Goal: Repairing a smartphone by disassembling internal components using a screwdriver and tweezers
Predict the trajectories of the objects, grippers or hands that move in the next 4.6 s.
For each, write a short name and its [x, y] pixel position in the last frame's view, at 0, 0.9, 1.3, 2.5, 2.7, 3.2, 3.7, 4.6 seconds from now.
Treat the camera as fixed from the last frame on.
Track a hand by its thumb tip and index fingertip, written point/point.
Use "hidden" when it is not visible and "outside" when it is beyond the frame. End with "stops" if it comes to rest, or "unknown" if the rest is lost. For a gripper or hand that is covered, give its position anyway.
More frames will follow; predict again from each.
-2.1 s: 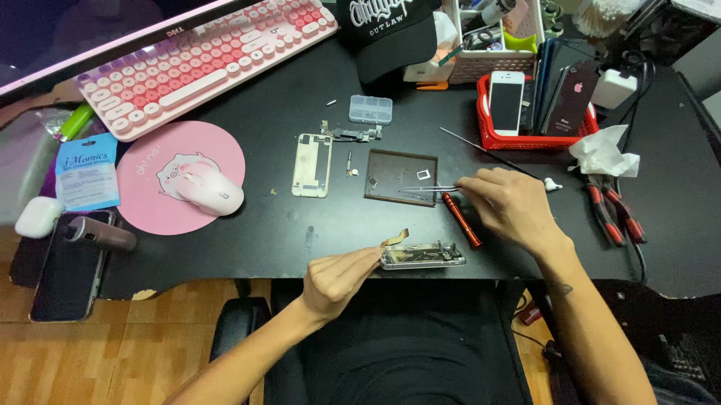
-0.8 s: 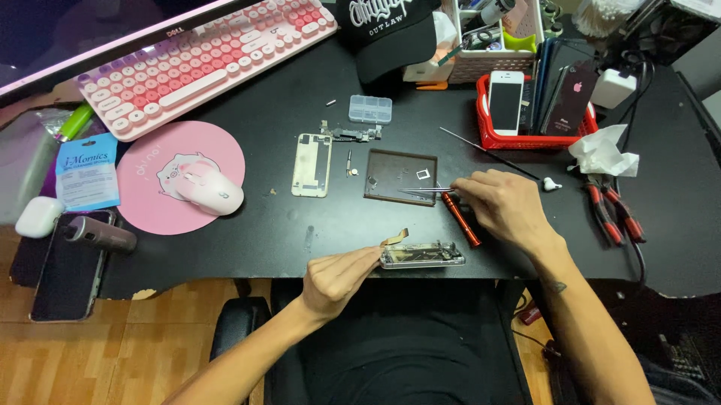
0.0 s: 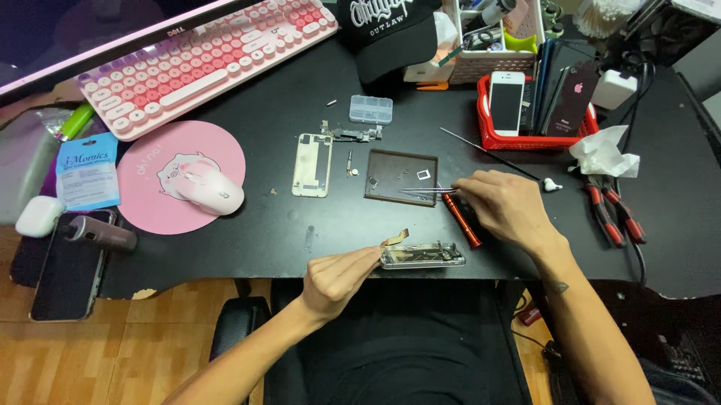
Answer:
metal tweezers: [433, 190] [437, 214] [429, 236] stops
right hand: [462, 192]/[456, 191] [468, 208]/[456, 212] [466, 226]/[460, 233] stops

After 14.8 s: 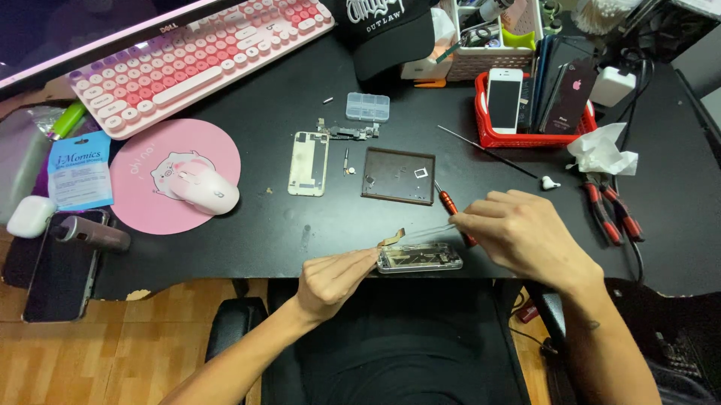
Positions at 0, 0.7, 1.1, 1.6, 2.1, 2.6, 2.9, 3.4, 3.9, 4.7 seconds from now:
right hand: [470, 222]/[466, 235] [465, 230]/[460, 239] [464, 228]/[451, 236] [462, 225]/[451, 237] [464, 224]/[454, 235] [459, 233]/[450, 241] [455, 233]/[449, 241] [455, 231]/[448, 235] [459, 233]/[451, 239] [463, 229]/[450, 233]

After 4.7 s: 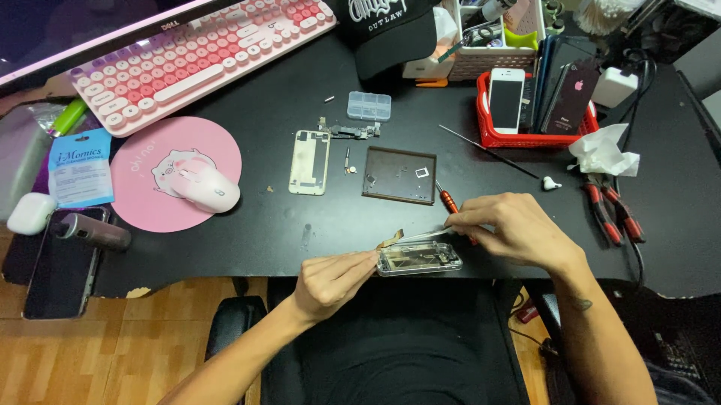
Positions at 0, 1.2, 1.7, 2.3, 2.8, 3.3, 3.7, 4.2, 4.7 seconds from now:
metal tweezers: [426, 235] [377, 335] [413, 244] [422, 232] [417, 241] [417, 242] [418, 244] [417, 243] [404, 235]
opened smartphone frame with flex cable: [419, 259] [365, 251] [358, 258] [362, 252] stops
left hand: [374, 264]/[377, 262] [374, 304]/[336, 201] [367, 316]/[357, 204] [361, 312]/[370, 204] stops
right hand: [463, 229]/[451, 232] [379, 292]/[382, 276] [443, 241]/[437, 233] [446, 228]/[449, 224] [442, 234]/[447, 232] [442, 235]/[447, 232] [441, 238]/[447, 233] [441, 237]/[451, 237] [426, 226]/[432, 229]

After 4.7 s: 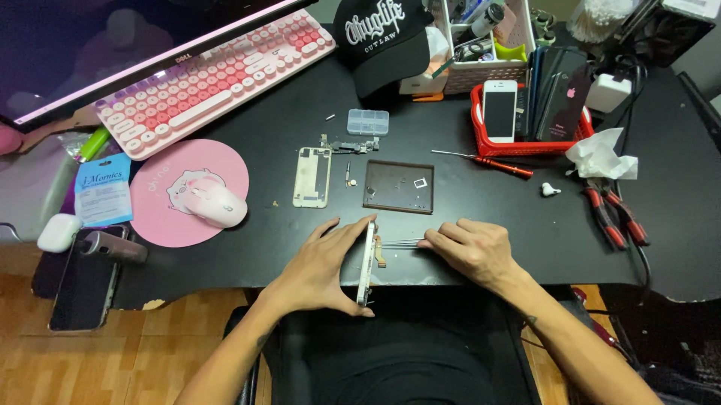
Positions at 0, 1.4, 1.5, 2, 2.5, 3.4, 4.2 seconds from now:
metal tweezers: [404, 244] [402, 245] [402, 245] [405, 246] [424, 253] [422, 252] [421, 239]
right hand: [425, 235]/[432, 238] [423, 238]/[429, 240] [423, 238]/[429, 239] [424, 238]/[430, 239] [448, 240]/[454, 245] [447, 242]/[454, 247] [447, 229]/[450, 235]

